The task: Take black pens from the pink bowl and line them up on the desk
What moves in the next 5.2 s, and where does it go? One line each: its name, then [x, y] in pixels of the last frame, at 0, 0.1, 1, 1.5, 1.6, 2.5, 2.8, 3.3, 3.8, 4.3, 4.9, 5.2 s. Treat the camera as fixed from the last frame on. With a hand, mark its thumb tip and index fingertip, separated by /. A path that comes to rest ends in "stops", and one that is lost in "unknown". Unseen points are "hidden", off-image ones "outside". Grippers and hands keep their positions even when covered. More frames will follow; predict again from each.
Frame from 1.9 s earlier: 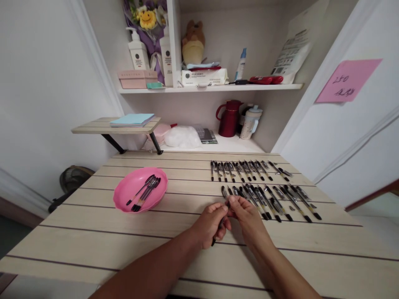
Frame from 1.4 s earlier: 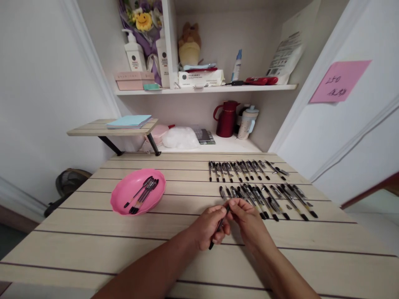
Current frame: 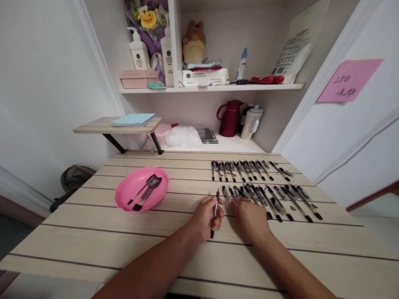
black gel pen: [215, 213] [215, 213] [217, 206] [224, 202] [224, 202] [223, 208] stops
black gel pen: hidden hidden hidden hidden hidden hidden [147, 181] [217, 197] [217, 209] [217, 207] [211, 209] [210, 210]
left hand: [217, 197]/[221, 203] [218, 197]/[221, 203] [215, 195]/[217, 195] [214, 195]/[215, 193] [215, 195]/[216, 194] [150, 182]/[150, 179] [146, 190]/[144, 191] [217, 207]/[212, 205] [217, 206]/[224, 213] [218, 208]/[221, 208] [215, 201]/[219, 202] [209, 197]/[215, 203]
right hand: [235, 206]/[235, 211] [237, 208]/[235, 212] [223, 224]/[228, 235] [230, 214]/[233, 222] [230, 214]/[233, 222] [209, 234]/[214, 243] [209, 233]/[215, 243] [223, 187]/[224, 194] [241, 182]/[237, 180] [241, 179]/[237, 174] [221, 186]/[218, 184] [216, 190]/[214, 193]

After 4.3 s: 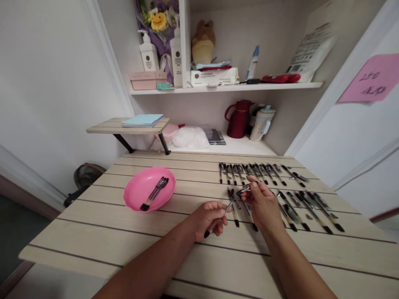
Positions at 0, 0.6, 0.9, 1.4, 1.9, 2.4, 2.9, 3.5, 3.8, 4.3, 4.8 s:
left hand: [226, 212]/[229, 213] [223, 205]/[227, 206] [218, 201]/[224, 207] [223, 208]/[227, 210] [224, 207]/[227, 212] [224, 208]/[227, 213] [227, 212]/[229, 211] [225, 207]/[232, 213] [224, 206]/[232, 212] [226, 209]/[232, 218] [226, 207]/[233, 215]
right hand: [252, 183]/[247, 178] [230, 189]/[227, 188] [225, 194]/[223, 196] [226, 193]/[223, 194] [228, 192]/[224, 189] [231, 190]/[226, 186] [229, 190]/[235, 197] [234, 191]/[230, 188] [234, 191]/[228, 186] [238, 189]/[232, 184] [243, 187]/[235, 179]

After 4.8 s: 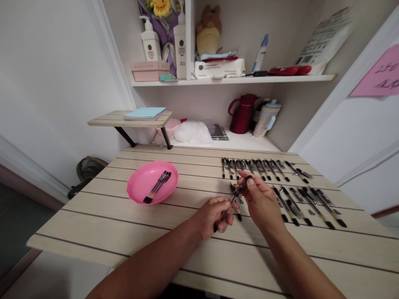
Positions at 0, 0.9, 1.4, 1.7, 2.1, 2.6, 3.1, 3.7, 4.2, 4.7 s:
black gel pen: [230, 205] [219, 206] [219, 206] [216, 202] [217, 203] [210, 198] [215, 196] stops
clear and black pen cap: hidden [235, 183] [236, 178] [227, 188] [244, 180] [241, 186] [238, 193] hidden hidden hidden
left hand: [230, 201]/[237, 209] [222, 193]/[228, 200] [223, 196]/[229, 197] [223, 194]/[227, 201] [226, 196]/[228, 202] [221, 194]/[218, 196] [227, 200]/[224, 199] [227, 202]/[228, 200] [228, 202]/[225, 194] [219, 190]/[224, 193]
right hand: [248, 181]/[240, 173] [235, 172]/[233, 173] [239, 167]/[238, 167] [231, 176]/[231, 173] [246, 171]/[246, 170] [234, 209]/[233, 212] [228, 190]/[228, 188] [224, 180]/[225, 180] [220, 188]/[223, 191] [231, 190]/[233, 193]

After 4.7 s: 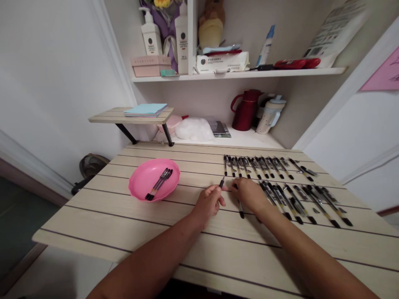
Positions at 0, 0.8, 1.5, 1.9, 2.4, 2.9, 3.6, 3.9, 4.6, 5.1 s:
black gel pen: [218, 194] [218, 197] [219, 199] [220, 198] [222, 201] [220, 200] [219, 200] [218, 198] [207, 196] [207, 195]
clear and black pen cap: hidden [243, 180] [250, 173] [244, 178] [236, 182] hidden hidden hidden [217, 180] [217, 182]
left hand: [221, 188]/[227, 190] [221, 190]/[228, 192] [223, 191]/[230, 193] [225, 192]/[228, 194] [227, 194]/[224, 192] [224, 193]/[222, 192] [223, 192]/[221, 191] [222, 189]/[219, 190] [220, 187]/[216, 187] [220, 188]/[216, 187]
right hand: [233, 188]/[235, 191] [232, 181]/[232, 181] [239, 175]/[237, 173] [240, 183]/[238, 184] [235, 189]/[231, 189] [232, 184]/[227, 185] [236, 171]/[233, 170] [235, 169]/[233, 167] [220, 174]/[218, 177] [231, 182]/[229, 183]

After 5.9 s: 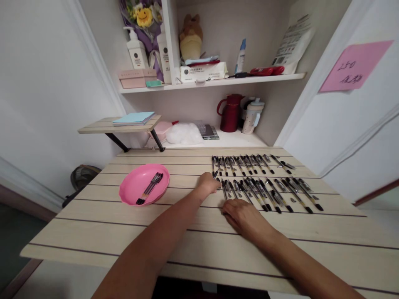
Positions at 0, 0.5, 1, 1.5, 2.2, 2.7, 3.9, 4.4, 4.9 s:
black gel pen: [213, 179] [209, 185] [202, 198] [200, 197] [203, 197] [205, 191] [217, 200] [219, 201] [213, 203]
left hand: [221, 188]/[218, 186] [222, 184]/[219, 186] [217, 193]/[215, 195] [215, 194]/[214, 194] [214, 197]/[211, 189] [210, 195]/[209, 188] [219, 197]/[218, 190] [219, 197]/[218, 190] [178, 174]/[178, 168]
right hand: [228, 214]/[225, 216] [231, 209]/[229, 212] [226, 198]/[221, 200] [223, 201]/[227, 205] [222, 194]/[226, 198] [221, 193]/[225, 197] [236, 224]/[238, 232] stops

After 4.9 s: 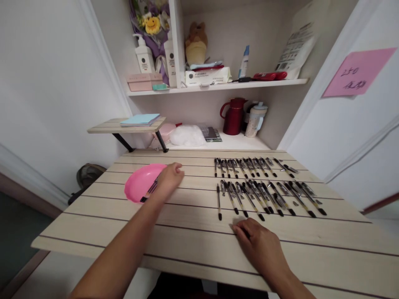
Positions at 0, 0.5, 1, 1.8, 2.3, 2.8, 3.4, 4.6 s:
black gel pen: hidden hidden [155, 176] [218, 212] [207, 199] [205, 207] [203, 211] [200, 201]
left hand: [182, 174]/[182, 168] [160, 188]/[156, 185] [161, 180]/[158, 182] [224, 209]/[227, 217] [212, 196]/[216, 200] [209, 192]/[215, 202] [209, 195]/[215, 205] [202, 188]/[207, 193]
right hand: [238, 227]/[238, 233] [219, 225]/[214, 220] [219, 214]/[216, 216] [238, 170]/[233, 180] [215, 181]/[217, 187] [214, 182]/[211, 185] [212, 185]/[210, 189] [220, 161]/[220, 162]

